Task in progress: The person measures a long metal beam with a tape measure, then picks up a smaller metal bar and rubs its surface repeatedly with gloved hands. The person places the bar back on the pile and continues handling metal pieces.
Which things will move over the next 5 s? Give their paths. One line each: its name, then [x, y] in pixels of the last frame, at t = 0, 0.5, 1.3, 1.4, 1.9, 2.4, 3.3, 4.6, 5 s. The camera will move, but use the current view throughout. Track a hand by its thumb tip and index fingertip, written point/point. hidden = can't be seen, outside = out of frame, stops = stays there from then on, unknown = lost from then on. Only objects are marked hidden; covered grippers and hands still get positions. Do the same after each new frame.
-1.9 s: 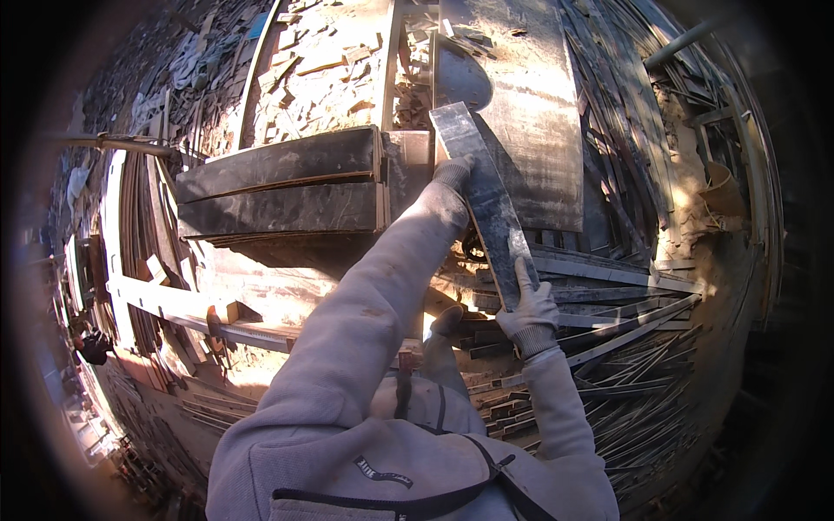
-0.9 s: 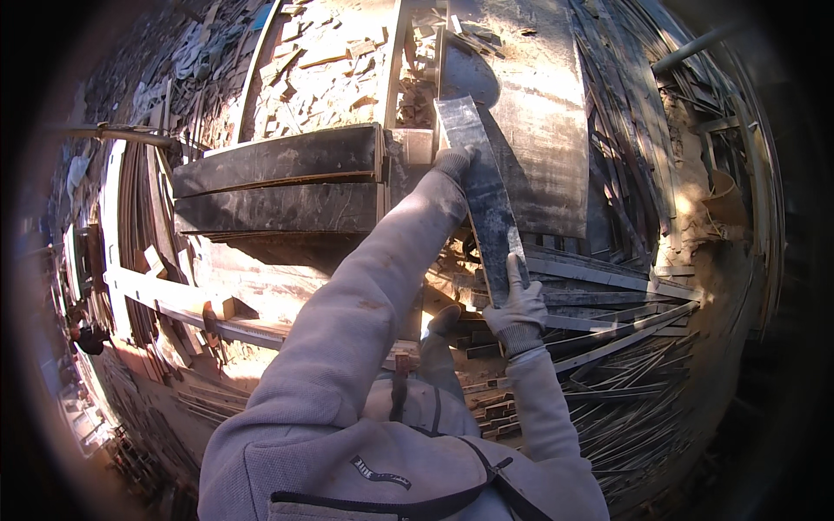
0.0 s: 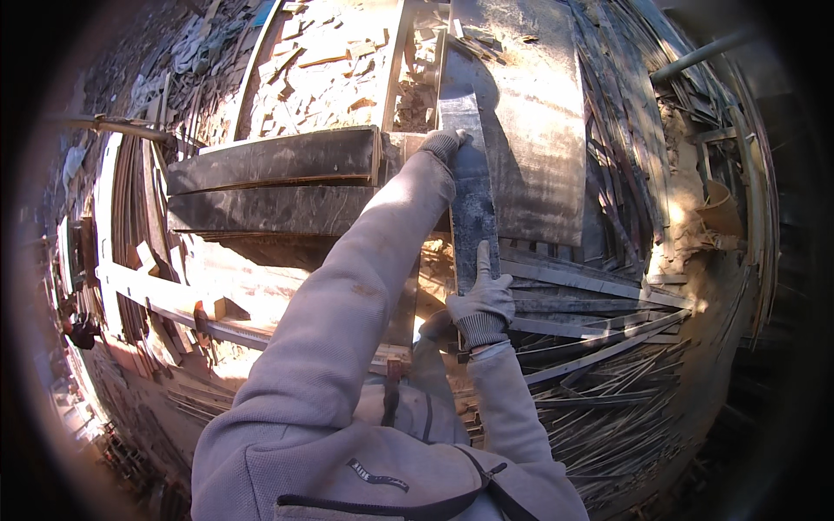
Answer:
bundle of black-faced plywood strips: [473, 193] [512, 213] [497, 246] [491, 242] [494, 240] [494, 223] [487, 211] [469, 190] [497, 252]
left hand: [464, 139]/[451, 145] [531, 197]/[534, 195] [517, 319]/[543, 318] [508, 310]/[536, 311] [477, 201]/[445, 206] [474, 168]/[478, 184] [469, 161]/[480, 172] [465, 151]/[454, 147] [495, 217]/[465, 221]
right hand: [458, 296]/[488, 241] [460, 361]/[511, 313] [505, 367]/[554, 321] [500, 360]/[548, 313] [501, 356]/[548, 309] [505, 339]/[549, 289] [495, 328]/[541, 279] [447, 307]/[508, 263] [473, 375]/[525, 338]

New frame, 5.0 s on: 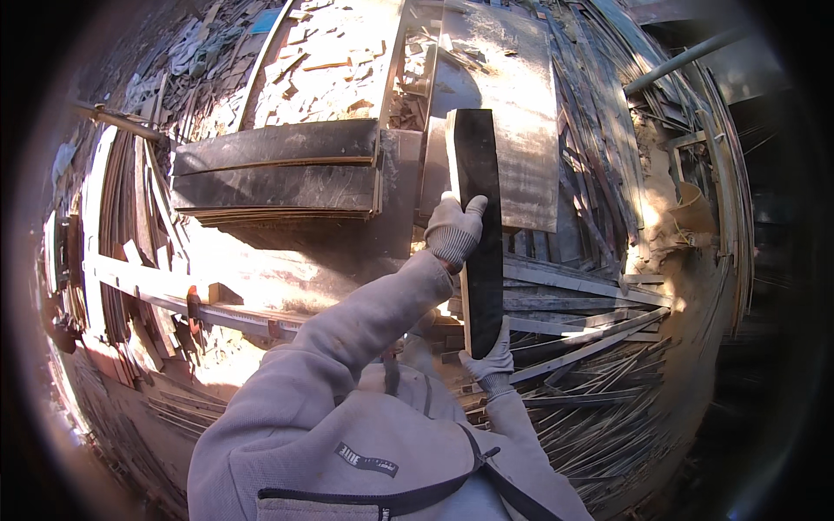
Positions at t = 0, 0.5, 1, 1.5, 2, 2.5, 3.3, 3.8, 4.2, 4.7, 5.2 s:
bundle of black-faced plywood strips: [482, 232] [370, 289] [445, 262] [466, 238] [465, 210] [460, 200] [454, 189] [470, 264] [337, 286] [275, 264] [271, 265]
left hand: [480, 197]/[454, 204] [335, 278]/[340, 287] [430, 259]/[417, 253] [451, 188]/[442, 202] [453, 165]/[444, 174] [449, 165]/[437, 163] [440, 172]/[439, 153] [459, 252]/[439, 259] [296, 277]/[301, 284] [276, 244]/[281, 247] [253, 215]/[268, 217]
right hand: [463, 355]/[511, 316] [469, 367]/[477, 314] [471, 389]/[505, 342] [464, 347]/[495, 303] [468, 310]/[494, 266] [462, 299]/[490, 254] [443, 290]/[474, 246] [499, 370]/[520, 339] [424, 327]/[406, 285] [360, 219]/[343, 161] [368, 216]/[348, 155]

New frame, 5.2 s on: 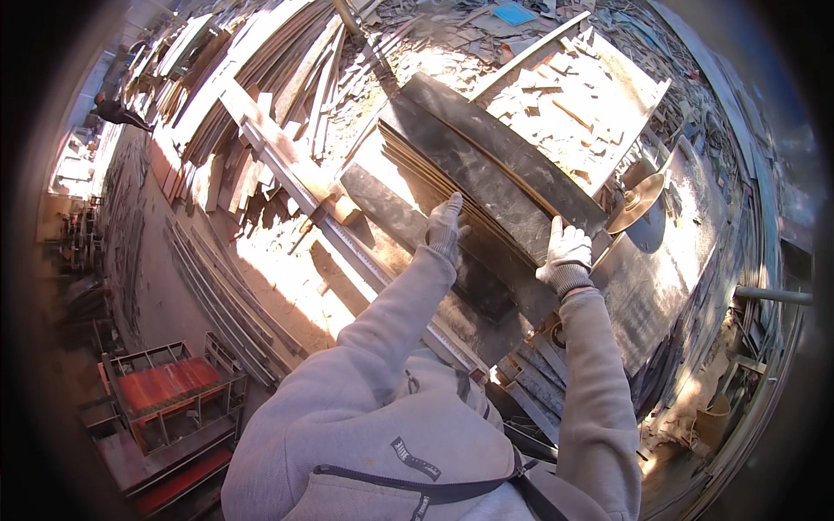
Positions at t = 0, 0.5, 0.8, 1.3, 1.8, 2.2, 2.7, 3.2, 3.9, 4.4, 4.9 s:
bundle of black-faced plywood strips: [469, 182] [501, 276] [576, 336] [599, 372] [588, 354] [592, 333] [600, 322] [602, 317] [600, 308] [603, 302] [621, 313]
left hand: [453, 193]/[454, 200] [506, 232]/[510, 240] [594, 320]/[599, 324] [613, 363]/[618, 368] [601, 307]/[586, 302] [601, 289]/[588, 289] [614, 279]/[601, 286] [617, 274]/[606, 283] [617, 269]/[601, 271] [617, 265]/[600, 266] [643, 282]/[640, 293]
right hand: [541, 274]/[563, 217] [505, 422]/[540, 371] [494, 451]/[561, 414] [493, 459]/[560, 442] [529, 432]/[577, 415] [544, 412]/[587, 390] [550, 401]/[592, 378] [550, 395]/[592, 373] [547, 385]/[591, 366] [545, 378]/[591, 360] [537, 385]/[590, 370]

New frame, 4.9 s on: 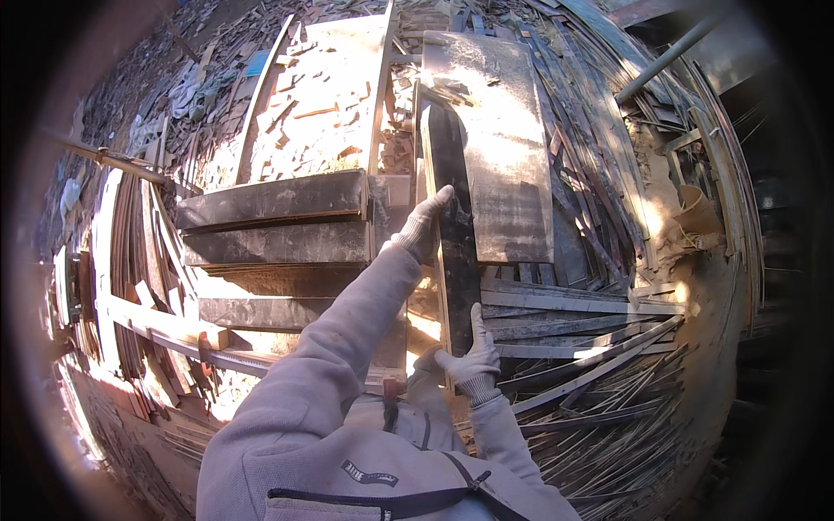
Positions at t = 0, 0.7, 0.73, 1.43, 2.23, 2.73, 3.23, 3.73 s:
bundle of black-faced plywood strips: [453, 232] [498, 313] [496, 308] [464, 293] [466, 262] [463, 244] [461, 237] [458, 236]
left hand: [447, 187]/[461, 196] [535, 347]/[561, 341] [527, 345]/[553, 341] [458, 231]/[440, 238] [453, 213]/[448, 228] [450, 194]/[450, 208] [452, 193]/[445, 203] [445, 200]/[442, 198]
right hand: [441, 355]/[481, 302] [532, 400]/[567, 343] [525, 400]/[560, 344] [477, 390]/[502, 335] [489, 363]/[509, 312] [480, 348]/[502, 297] [475, 344]/[499, 294] [465, 341]/[492, 290]

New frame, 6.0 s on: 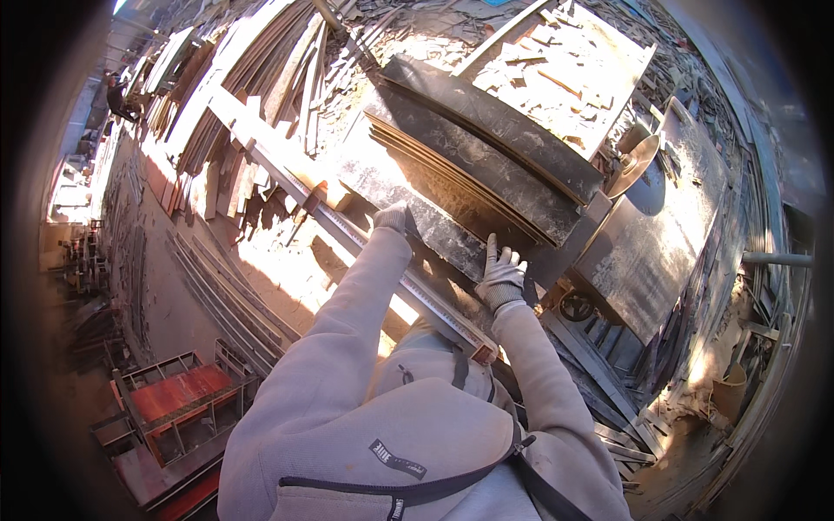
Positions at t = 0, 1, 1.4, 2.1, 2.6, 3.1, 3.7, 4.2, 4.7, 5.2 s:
bundle of black-faced plywood strips: [476, 160] [467, 194] [540, 258] [605, 347] [603, 329] [606, 295] [609, 287] [612, 286] [605, 277] [605, 271]
left hand: [398, 210]/[396, 211] [473, 186]/[460, 187] [560, 223]/[548, 218] [623, 313]/[626, 319] [616, 275]/[602, 281] [605, 240]/[592, 246] [614, 238]/[602, 245] [618, 235]/[610, 244] [612, 236]/[600, 237] [608, 232]/[598, 225]
right hand: [477, 284]/[492, 232] [520, 283]/[566, 235] [513, 395]/[561, 351] [499, 434]/[567, 418] [538, 413]/[588, 392] [563, 386]/[606, 356] [561, 376]/[605, 348] [561, 372]/[604, 345] [560, 365]/[604, 339] [555, 354]/[603, 331]

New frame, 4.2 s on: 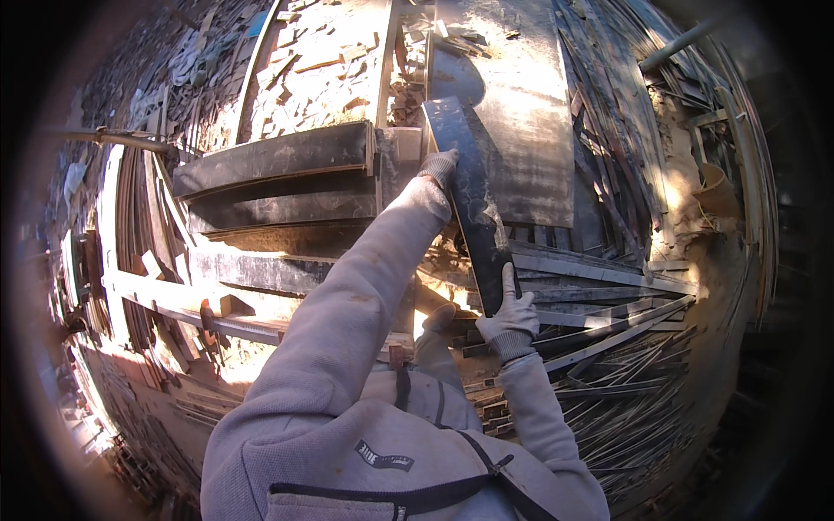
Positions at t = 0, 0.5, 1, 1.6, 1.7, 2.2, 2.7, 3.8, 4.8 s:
bundle of black-faced plywood strips: [477, 203] [468, 199] [466, 193] [466, 204] [475, 208] [521, 264] [483, 240] [477, 202] [464, 190]
left hand: [458, 149]/[460, 162] [460, 152]/[454, 160] [456, 151]/[445, 152] [463, 159]/[478, 167] [484, 187]/[494, 188] [551, 301]/[585, 280] [495, 289]/[528, 291] [468, 164]/[461, 181] [457, 153]/[457, 168]
right hand: [485, 319]/[513, 264] [478, 314]/[508, 259] [465, 308]/[500, 252] [452, 340]/[496, 285] [453, 356]/[498, 300] [557, 376]/[594, 327] [495, 356]/[526, 304] [483, 311]/[513, 260] [466, 304]/[497, 249]

